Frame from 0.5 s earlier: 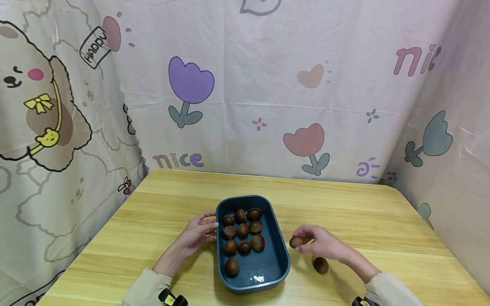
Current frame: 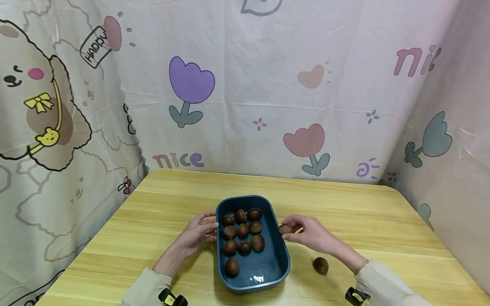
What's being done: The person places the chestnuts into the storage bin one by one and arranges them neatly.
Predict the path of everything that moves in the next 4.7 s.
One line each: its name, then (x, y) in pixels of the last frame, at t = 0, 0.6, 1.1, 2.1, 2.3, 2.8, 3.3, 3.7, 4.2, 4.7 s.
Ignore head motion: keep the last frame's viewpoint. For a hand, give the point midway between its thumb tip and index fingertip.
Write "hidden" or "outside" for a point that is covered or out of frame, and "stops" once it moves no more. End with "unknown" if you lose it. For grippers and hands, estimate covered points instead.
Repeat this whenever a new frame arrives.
brown chestnut: (286, 229) (267, 236) (252, 247) (246, 262) stops
right hand: (278, 233) (258, 239) (244, 251) (240, 265) (242, 248) (269, 229) (304, 253) (315, 265) (314, 273) (312, 270)

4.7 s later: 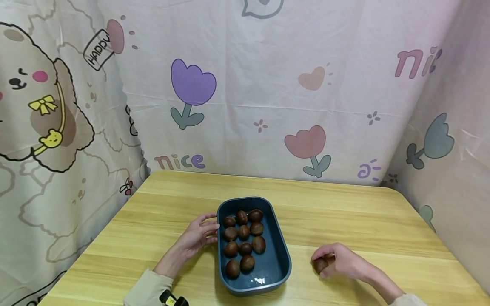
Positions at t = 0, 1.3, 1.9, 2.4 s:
brown chestnut: (321, 265) (294, 243) (282, 236) (270, 243)
right hand: (313, 272) (286, 246) (276, 240) (263, 246)

